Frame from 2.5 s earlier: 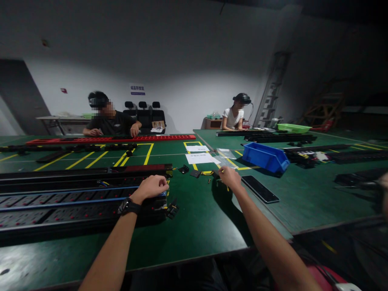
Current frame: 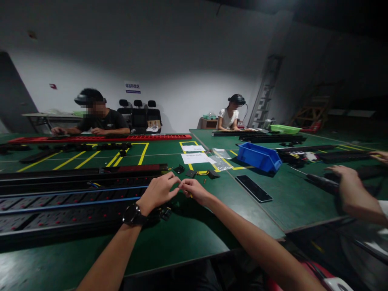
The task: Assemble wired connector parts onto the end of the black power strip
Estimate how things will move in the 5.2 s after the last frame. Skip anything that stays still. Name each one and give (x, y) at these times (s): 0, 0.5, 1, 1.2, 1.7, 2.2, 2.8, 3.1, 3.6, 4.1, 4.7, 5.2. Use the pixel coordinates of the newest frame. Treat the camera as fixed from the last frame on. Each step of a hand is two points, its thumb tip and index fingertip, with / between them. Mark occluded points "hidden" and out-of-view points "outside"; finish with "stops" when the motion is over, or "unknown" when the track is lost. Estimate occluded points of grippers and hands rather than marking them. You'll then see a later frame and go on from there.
short yellow wire: (186, 192) (186, 193) (181, 190) (179, 187) (162, 183) (162, 183) (162, 183) (161, 184) (161, 185) (161, 185) (162, 185) (164, 189)
left hand: (178, 188)/(179, 185) (177, 186)/(176, 187) (174, 186)/(173, 187) (172, 185)/(171, 186) (159, 183)/(157, 184) (158, 184)/(156, 187) (158, 188)/(155, 190) (157, 188)/(155, 190) (158, 190)/(157, 191) (158, 190)/(157, 192) (158, 189)/(157, 191) (162, 190)/(163, 190)

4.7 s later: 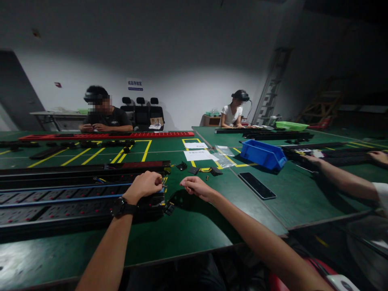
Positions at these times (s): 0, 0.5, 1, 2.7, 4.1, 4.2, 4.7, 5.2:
flat black plastic cover: (216, 171) (216, 171) (216, 171) hidden (170, 189) (170, 189) stops

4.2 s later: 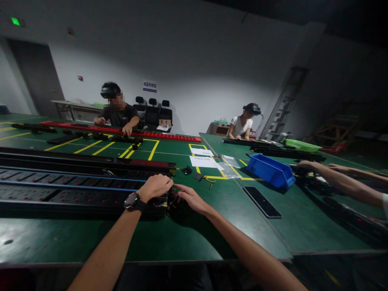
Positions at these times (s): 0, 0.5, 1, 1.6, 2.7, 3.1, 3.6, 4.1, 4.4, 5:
curved yellow wire: (209, 179) (209, 179) (210, 180) (210, 180) (173, 177) (172, 175) (172, 177) (171, 177) (173, 177) hidden
left hand: (170, 181)/(167, 189) (171, 180)/(167, 189) (171, 180)/(166, 190) (171, 180)/(167, 189) (174, 174)/(174, 175) (167, 174)/(167, 174) (167, 176)/(167, 176) (169, 175)/(168, 178) (171, 176)/(169, 176) (172, 175)/(172, 176)
right hand: (178, 194)/(170, 185) (180, 187)/(176, 185) (203, 179)/(201, 175) (216, 181)/(211, 179) (178, 174)/(176, 170) (179, 174)/(176, 171) (176, 180)/(170, 176) (177, 182)/(170, 176) (177, 184)/(169, 175) (206, 171)/(206, 168)

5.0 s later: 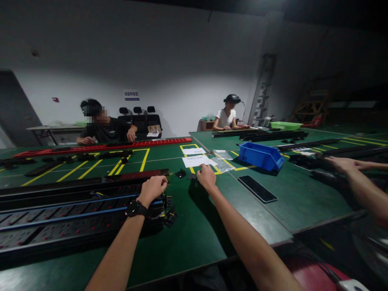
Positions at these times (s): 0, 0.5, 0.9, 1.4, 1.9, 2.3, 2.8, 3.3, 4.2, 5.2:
small black plastic plate: (196, 177) (199, 176) (195, 177) (190, 181) (172, 185) (169, 188) (170, 188) (168, 189) hidden hidden
thin yellow wire: (204, 178) (204, 178) (204, 178) (204, 178) (204, 178) (204, 178) (204, 178) (193, 177) (172, 174) (175, 176)
right hand: (200, 171)/(200, 168) (203, 172)/(202, 171) (197, 175)/(195, 176) (195, 180)/(192, 180) (172, 189)/(171, 186) (168, 190)/(165, 183) (171, 189)/(167, 184) (201, 176)/(200, 176) (175, 176)/(173, 173) (180, 172)/(178, 172)

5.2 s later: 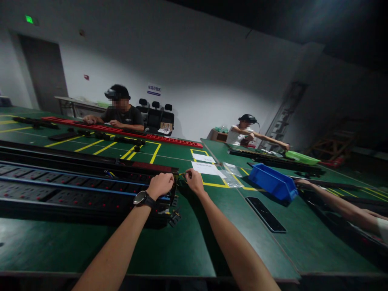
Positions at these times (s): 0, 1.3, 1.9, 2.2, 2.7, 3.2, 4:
right hand: (188, 174)/(186, 172) (189, 177)/(186, 168) (194, 176)/(194, 173) (190, 174)/(189, 170) (187, 176)/(185, 172) (182, 176)/(182, 174) (185, 177)/(188, 172)

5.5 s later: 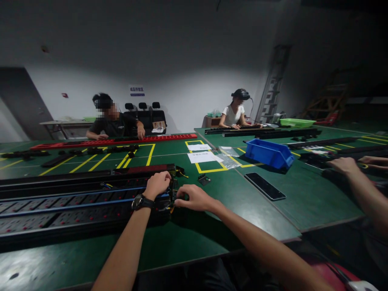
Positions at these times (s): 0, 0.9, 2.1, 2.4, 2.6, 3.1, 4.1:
small black plastic plate: (204, 179) hidden hidden (213, 172) (213, 173) (216, 172) (217, 173)
black wired connector module: (180, 199) hidden (204, 179) stops
left hand: (167, 179)/(170, 180) (167, 179)/(170, 180) (169, 188)/(169, 190) (165, 186)/(165, 187) (165, 178)/(166, 180) (194, 181)/(193, 184) (169, 178)/(172, 179)
right hand: (176, 202)/(178, 200) (200, 182)/(199, 182) unknown

